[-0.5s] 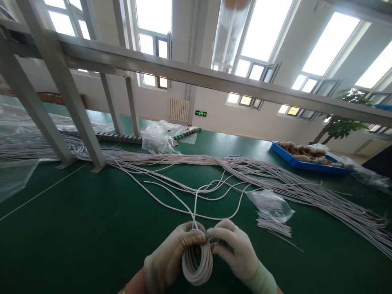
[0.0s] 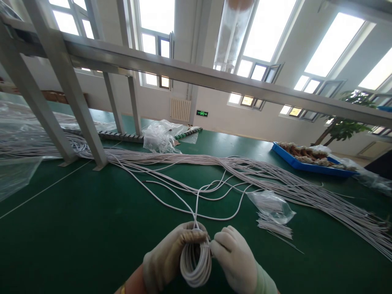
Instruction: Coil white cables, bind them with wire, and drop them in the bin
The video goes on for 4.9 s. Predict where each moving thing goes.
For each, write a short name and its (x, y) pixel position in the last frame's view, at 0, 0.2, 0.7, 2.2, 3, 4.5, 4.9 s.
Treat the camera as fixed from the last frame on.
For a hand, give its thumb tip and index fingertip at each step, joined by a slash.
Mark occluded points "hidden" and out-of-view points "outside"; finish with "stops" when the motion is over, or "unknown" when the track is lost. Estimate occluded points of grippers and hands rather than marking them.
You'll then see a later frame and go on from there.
coiled white cable: (196, 260) (194, 259) (192, 258) (199, 246) (200, 247) (198, 250) (201, 248)
white wire twist tie: (209, 244) (208, 242) hidden hidden hidden (208, 237) (212, 236)
left hand: (205, 237)/(208, 239) (205, 236)/(208, 237) (204, 243)/(203, 237) (213, 238)/(209, 234) (213, 235)/(208, 233) (208, 227)/(207, 228) (213, 230)/(207, 230)
right hand: (214, 243)/(210, 251) (212, 245)/(209, 249) (212, 253)/(209, 261) (208, 241)/(214, 250) (207, 239)/(214, 248) (212, 238)/(209, 244) (212, 226)/(214, 243)

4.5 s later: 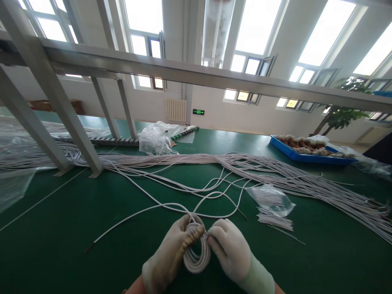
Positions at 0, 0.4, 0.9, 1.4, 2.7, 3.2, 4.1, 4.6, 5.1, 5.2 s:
coiled white cable: (197, 250) (200, 248) (196, 255) (199, 246) (197, 226) (199, 222) (204, 222) (194, 236) stops
left hand: (206, 226)/(205, 227) (211, 229)/(206, 229) (207, 228)/(204, 231) (209, 225)/(204, 226) (198, 227)/(193, 224) (195, 232)/(195, 226) (196, 212)/(188, 215) (195, 224)/(196, 218) (193, 219)/(194, 217) (194, 218)/(194, 218)
right hand: (211, 237)/(209, 243) (211, 225)/(214, 241) (212, 245)/(206, 242) (212, 224)/(216, 240) (208, 236)/(209, 214) (204, 230)/(202, 221) (210, 220)/(205, 216) (197, 235)/(192, 226) (201, 231)/(195, 232) (201, 231)/(195, 232)

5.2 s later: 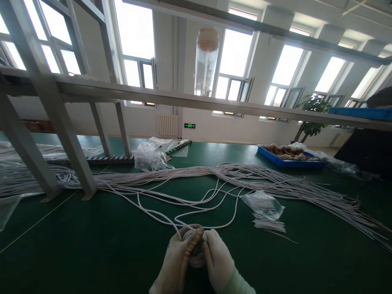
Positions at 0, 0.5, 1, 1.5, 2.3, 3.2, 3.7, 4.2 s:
coiled white cable: (196, 248) (192, 246) (194, 249) (199, 255) hidden (199, 251) (202, 255) (204, 255)
white wire twist tie: hidden hidden hidden (249, 225) (198, 255) (201, 238) (204, 232) (212, 230)
left hand: (197, 228)/(196, 230) (191, 240)/(189, 231) (193, 226)/(195, 231) (200, 247)/(198, 233) unknown
right hand: (203, 242)/(197, 245) (262, 233)/(257, 232) (285, 241)/(280, 237) (263, 238)/(252, 230) (212, 244)/(205, 248) (204, 247)/(198, 228) (209, 235)/(200, 228) (230, 208)/(217, 214)

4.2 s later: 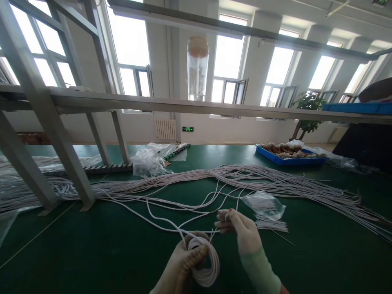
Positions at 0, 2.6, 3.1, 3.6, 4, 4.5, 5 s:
coiled white cable: (205, 261) hidden hidden (197, 248) (197, 265) (197, 255) (200, 251)
white wire twist tie: (213, 235) (206, 233) (207, 234) (208, 235) (205, 241) (207, 237) (208, 238)
right hand: (229, 212)/(218, 218) (203, 244)/(206, 232) (204, 250)/(214, 250) (209, 235)/(214, 246) (209, 243)/(209, 249) (214, 231)/(209, 233) (210, 243)/(213, 250)

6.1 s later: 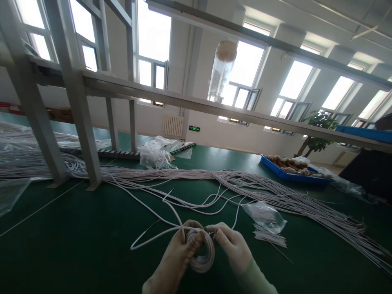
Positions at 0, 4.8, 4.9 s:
right hand: (215, 227)/(207, 234) (205, 264)/(203, 265) (212, 252)/(207, 256)

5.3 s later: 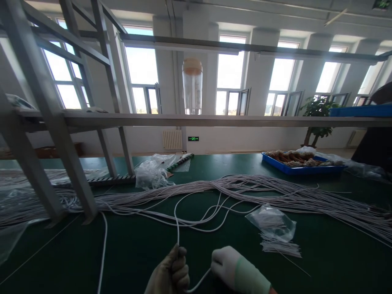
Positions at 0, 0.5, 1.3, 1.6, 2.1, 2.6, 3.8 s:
long white cable: (186, 287) (198, 273) (187, 272) (184, 272) (184, 275) (183, 272) (187, 283)
left hand: (178, 245)/(182, 253) (204, 276)/(204, 281) (191, 268)/(195, 259) (184, 257)/(194, 253) (183, 257)/(193, 255) unknown
right hand: (213, 272)/(209, 275) (206, 253)/(202, 262) (191, 276)/(188, 285) (188, 284)/outside (187, 288)/outside (189, 292)/outside (199, 255)/(204, 265)

